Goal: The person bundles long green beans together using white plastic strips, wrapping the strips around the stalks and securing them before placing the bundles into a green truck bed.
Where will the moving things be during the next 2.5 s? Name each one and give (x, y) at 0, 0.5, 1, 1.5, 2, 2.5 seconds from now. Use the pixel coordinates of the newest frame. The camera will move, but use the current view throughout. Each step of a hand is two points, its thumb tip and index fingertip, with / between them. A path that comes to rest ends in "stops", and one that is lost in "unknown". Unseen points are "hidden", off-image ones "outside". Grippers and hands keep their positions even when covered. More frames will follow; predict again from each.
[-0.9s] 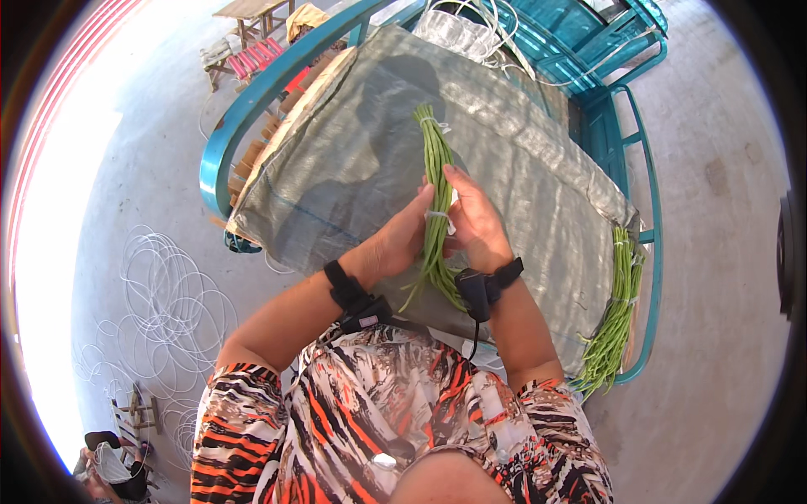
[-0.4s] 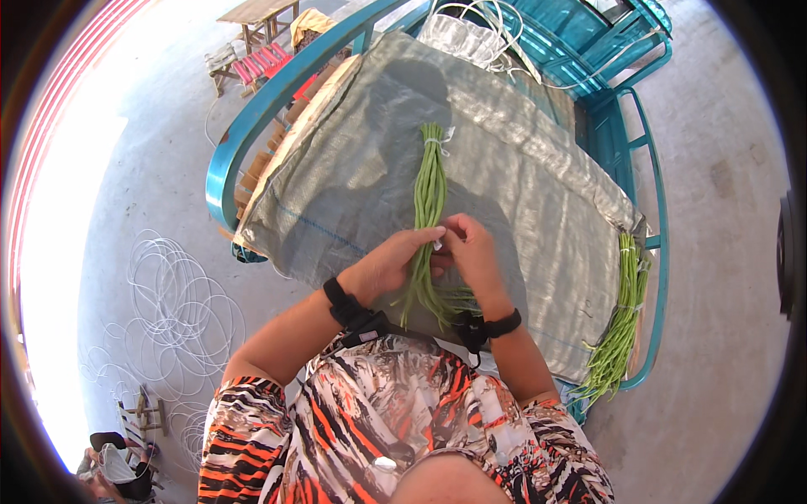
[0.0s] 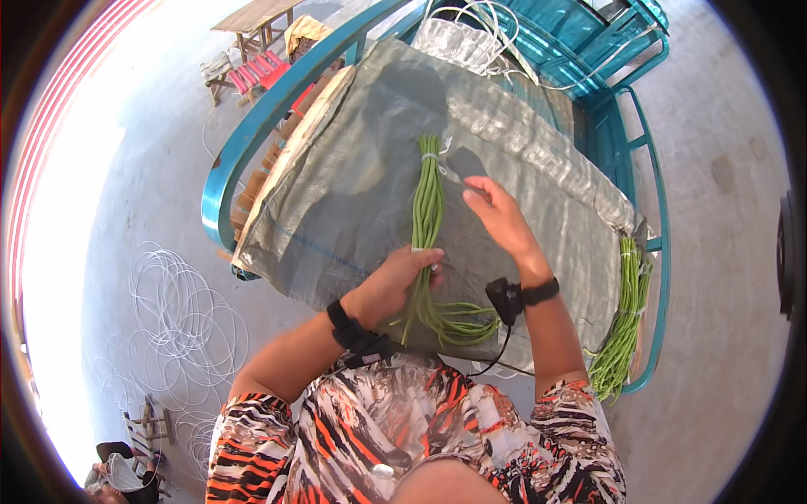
tied bundle of long green beans: (425, 239) (446, 225) (430, 228) (387, 203) (400, 176) (421, 165)
left hand: (439, 253)/(438, 257) (454, 251)/(450, 245) (448, 261)/(436, 256) (408, 230)/(393, 237) (403, 191)/(385, 184) (427, 172)/(435, 169)
right hand: (466, 197)/(465, 184) (443, 142)/(430, 155) (475, 136)/(450, 136) (446, 125)/(421, 130) (417, 112)/(416, 119) (443, 103)/(451, 107)

